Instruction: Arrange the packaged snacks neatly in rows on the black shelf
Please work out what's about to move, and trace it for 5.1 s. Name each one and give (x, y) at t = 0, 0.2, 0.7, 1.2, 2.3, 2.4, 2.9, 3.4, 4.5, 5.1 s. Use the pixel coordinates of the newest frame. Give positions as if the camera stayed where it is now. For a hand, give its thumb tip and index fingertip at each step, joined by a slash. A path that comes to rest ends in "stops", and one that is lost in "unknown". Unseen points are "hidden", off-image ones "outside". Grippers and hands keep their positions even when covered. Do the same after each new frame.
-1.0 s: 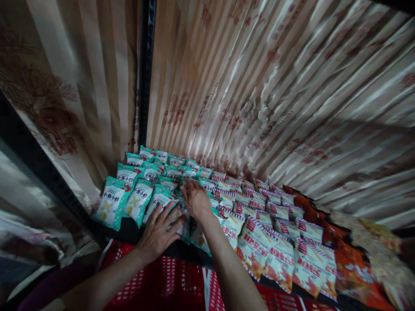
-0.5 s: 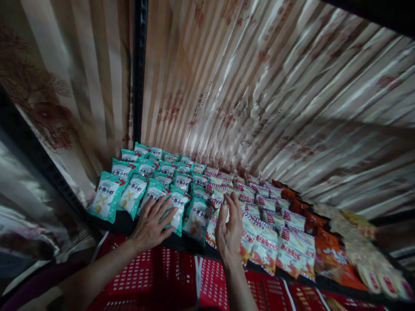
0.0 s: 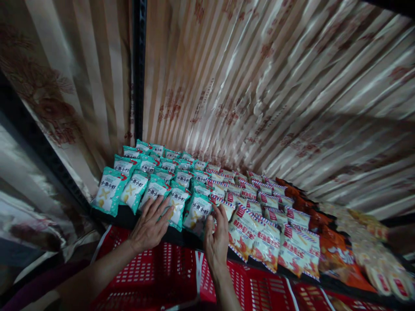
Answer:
white and red snack packet with striped edge: (222, 213) (222, 213) (222, 213) (222, 213) (224, 235) (223, 235) (221, 229) stops
left hand: (168, 222)/(175, 208) (171, 230)/(178, 215) (184, 249)/(195, 235) (193, 241)/(198, 227) (193, 238)/(201, 222) (195, 238)/(202, 223) (207, 239)/(212, 226) (206, 236)/(211, 224) (207, 237)/(210, 223) (204, 234)/(210, 219)
right hand: (211, 219)/(212, 206) (208, 218)/(211, 206) (206, 219)/(209, 203) (212, 214)/(213, 199) (217, 197)/(207, 194) (217, 196)/(206, 193) (224, 185)/(215, 188) unknown

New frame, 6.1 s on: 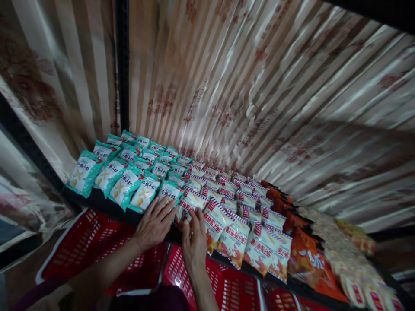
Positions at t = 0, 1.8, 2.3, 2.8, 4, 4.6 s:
white and red snack packet with striped edge: (214, 225) (214, 225) (214, 225) (214, 225) (206, 232) (211, 226)
left hand: (171, 221)/(179, 208) (172, 221)/(179, 209) (171, 221)/(178, 209) (171, 221)/(178, 209) (181, 231)/(187, 222) (181, 231)/(189, 221)
right hand: (186, 222)/(189, 211) (203, 166)/(203, 172) (205, 166)/(202, 176) (209, 171)/(204, 181) (197, 200)/(194, 207) (232, 229)/(231, 215)

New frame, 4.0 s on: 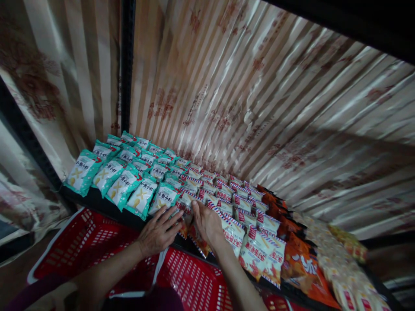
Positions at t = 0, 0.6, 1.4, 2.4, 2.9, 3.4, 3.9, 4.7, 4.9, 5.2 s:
white and red snack packet with striped edge: (202, 233) (207, 228) (206, 224) stops
white and red snack packet with striped edge: (232, 237) (226, 243) (235, 244) (225, 242) (227, 245) stops
left hand: (177, 233)/(184, 224) (178, 233)/(186, 223) (178, 233)/(185, 223) (197, 248)/(207, 237) (196, 247)/(206, 236) stops
right hand: (195, 202)/(191, 209) (227, 232)/(227, 218) (215, 233)/(217, 222) (238, 215)/(232, 209) (226, 196)/(219, 206) (226, 189)/(220, 197) (219, 185)/(214, 194) (211, 175)/(208, 178) stops

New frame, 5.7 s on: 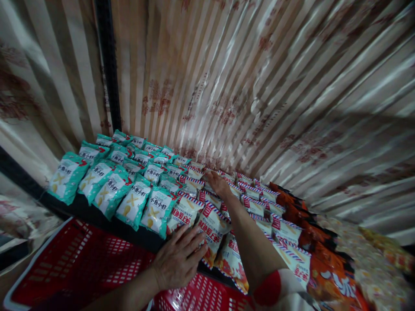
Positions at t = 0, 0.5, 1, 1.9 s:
white and red snack packet with striped edge: (232, 261) (232, 261) (239, 258) (244, 266)
left hand: (196, 260)/(207, 249) (196, 262)/(208, 249) (197, 266)/(210, 251) (221, 294)/(239, 284)
right hand: (209, 173)/(208, 176) (248, 195)/(242, 187) (253, 283)/(253, 265) (263, 288)/(255, 263)

